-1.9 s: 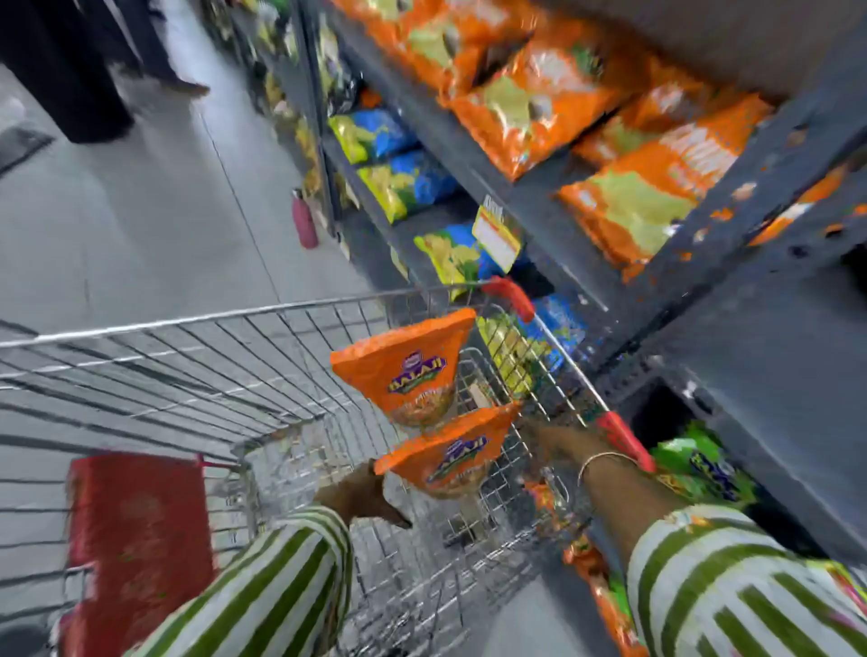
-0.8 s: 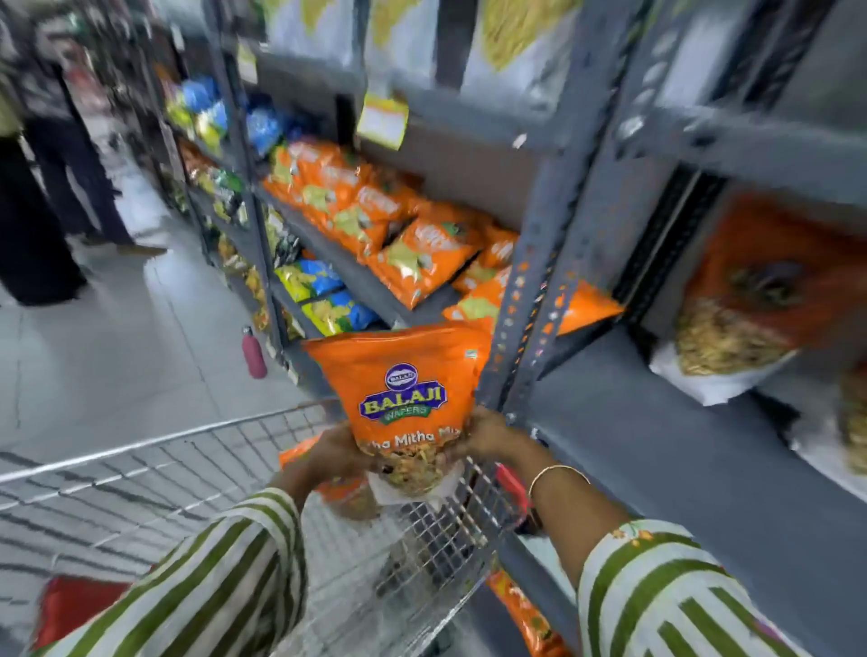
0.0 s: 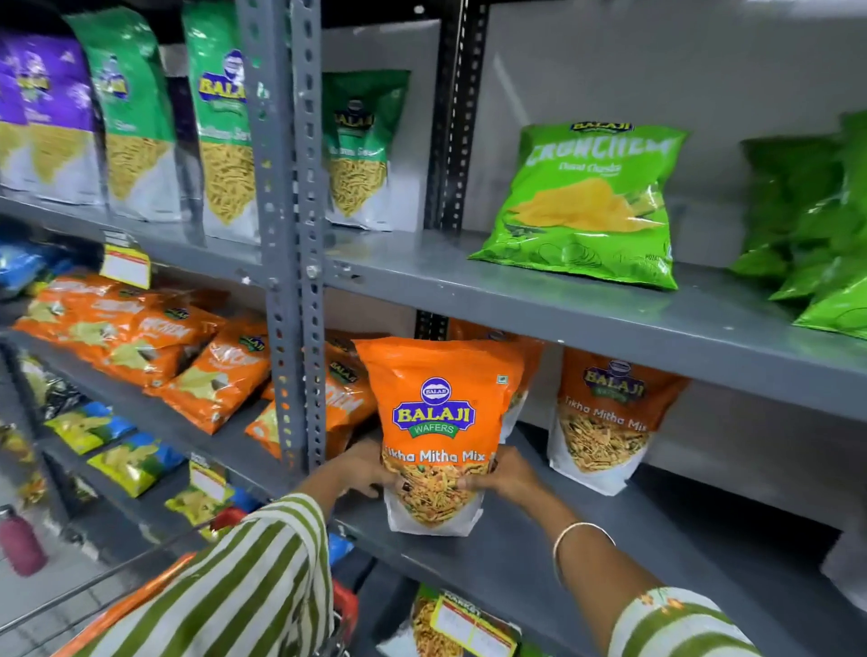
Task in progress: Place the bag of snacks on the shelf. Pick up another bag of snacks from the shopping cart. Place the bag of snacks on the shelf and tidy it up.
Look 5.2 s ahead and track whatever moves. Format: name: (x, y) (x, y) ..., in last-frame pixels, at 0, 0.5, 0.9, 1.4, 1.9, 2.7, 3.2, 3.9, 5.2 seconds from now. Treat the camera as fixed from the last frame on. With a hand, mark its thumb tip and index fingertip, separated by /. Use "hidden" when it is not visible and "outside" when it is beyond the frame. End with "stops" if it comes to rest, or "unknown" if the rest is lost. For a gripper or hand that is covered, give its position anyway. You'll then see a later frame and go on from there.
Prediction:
orange Balaji Tikha Mitha Mix bag: (436, 432) (456, 420) (458, 419) stops
orange Balaji Tikha Mitha Mix bag: (122, 610) (122, 610) (122, 610) (122, 610) (145, 653) (185, 565) (400, 481) (597, 466) (606, 478)
left hand: (405, 489)/(398, 457) (421, 469)/(420, 448) (405, 474)/(402, 460) outside outside (165, 642)/(162, 604) (387, 552)/(371, 508) (551, 511)/(534, 480) (572, 506)/(545, 478)
right hand: (459, 490)/(462, 455) (466, 471)/(474, 446) (467, 488)/(486, 499) (249, 599)/(252, 593) outside/(213, 635) (220, 624)/(241, 576) (434, 552)/(443, 504) (596, 527)/(599, 491) (615, 532)/(629, 500)

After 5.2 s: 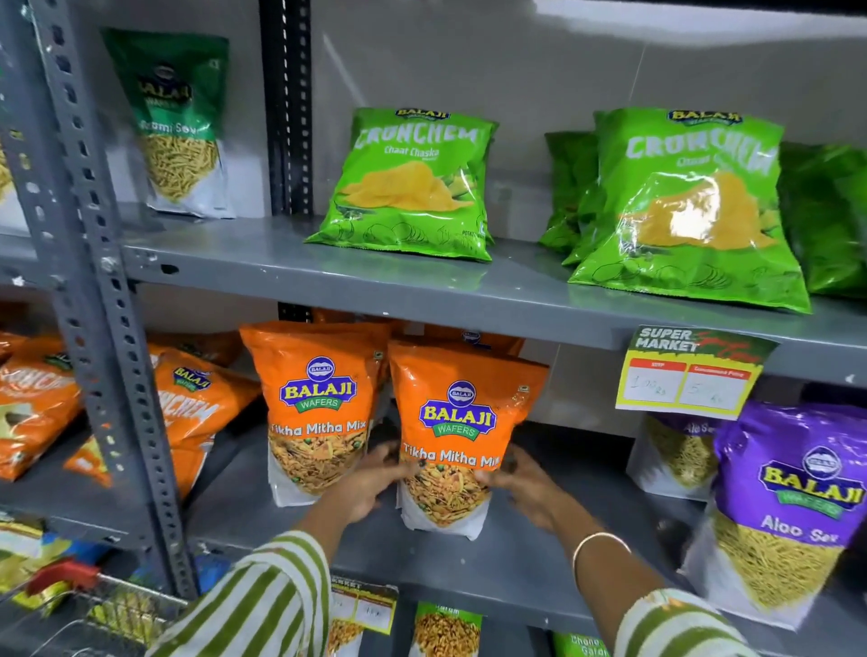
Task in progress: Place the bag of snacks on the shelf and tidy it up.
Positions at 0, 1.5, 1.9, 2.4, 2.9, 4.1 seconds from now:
orange Balaji Tikha Mitha Mix bag: (318, 410) (309, 412) (289, 419) (294, 414) (288, 412) (288, 420)
left hand: (430, 465)/(410, 446) (284, 471)/(281, 446) (252, 367)/(257, 362) (274, 436)/(270, 427) (261, 447)/(243, 433) (285, 467)/(244, 449)
right hand: (466, 478)/(478, 448) (298, 490)/(334, 453) (319, 377)/(345, 370) (281, 468)/(320, 443) (282, 489)/(325, 465) (290, 492)/(322, 455)

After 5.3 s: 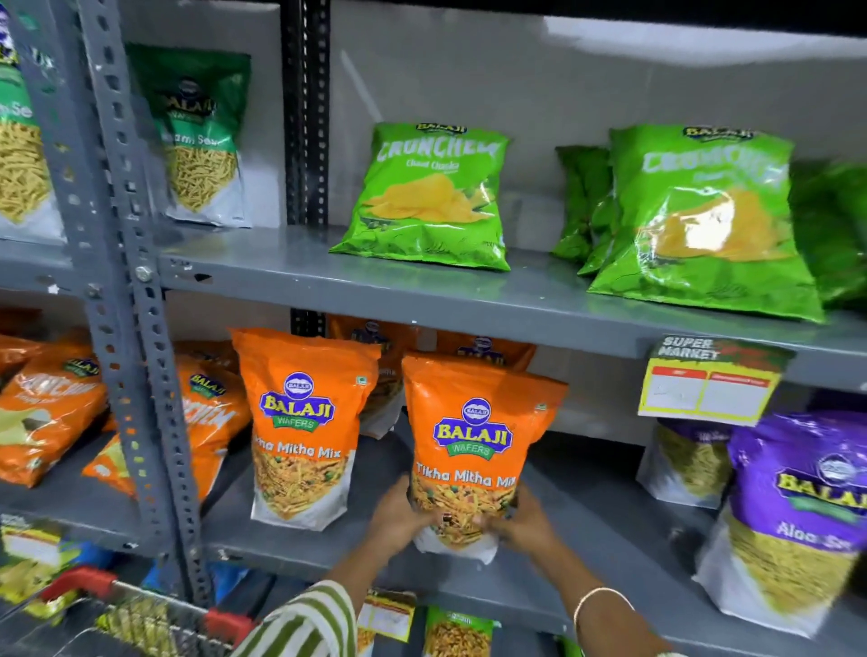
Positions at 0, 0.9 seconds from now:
left hand: (448, 515)/(425, 484) (287, 478)/(268, 463)
right hand: (464, 530)/(487, 488) (307, 507)/(345, 472)

